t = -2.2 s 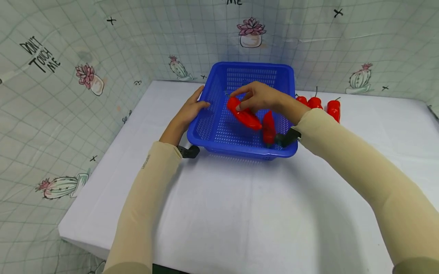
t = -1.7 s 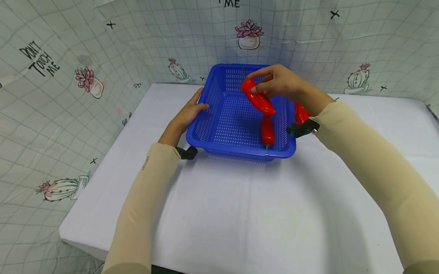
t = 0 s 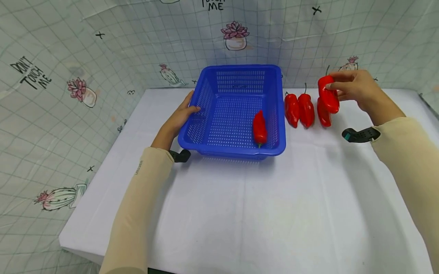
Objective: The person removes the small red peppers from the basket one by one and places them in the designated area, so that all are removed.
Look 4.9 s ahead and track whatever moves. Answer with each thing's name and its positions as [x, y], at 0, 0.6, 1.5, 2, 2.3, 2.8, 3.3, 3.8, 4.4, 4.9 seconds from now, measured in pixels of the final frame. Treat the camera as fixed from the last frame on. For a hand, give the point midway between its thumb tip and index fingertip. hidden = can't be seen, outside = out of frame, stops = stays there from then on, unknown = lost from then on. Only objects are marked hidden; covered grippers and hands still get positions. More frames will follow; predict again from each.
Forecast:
red pepper: [329, 95] [342, 109] [338, 111] [334, 111] [333, 111] [334, 111] [333, 112] [336, 109] stops
right hand: [328, 80] [343, 95] [339, 99] [336, 99] [335, 99] [339, 102] [343, 109] [307, 82] [256, 127] [255, 133]

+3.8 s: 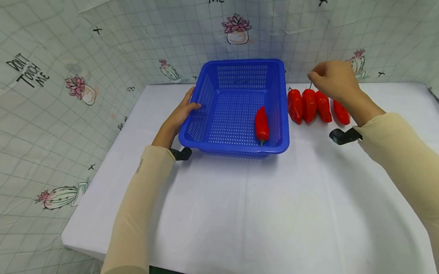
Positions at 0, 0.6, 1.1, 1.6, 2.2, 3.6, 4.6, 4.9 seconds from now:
red pepper: [261, 125] [261, 128] [257, 131] [248, 108] [267, 69] [323, 67] [362, 95] [358, 103]
right hand: [311, 77] [259, 123] [257, 130] [250, 111] [265, 49] [325, 49] [370, 78] [366, 86]

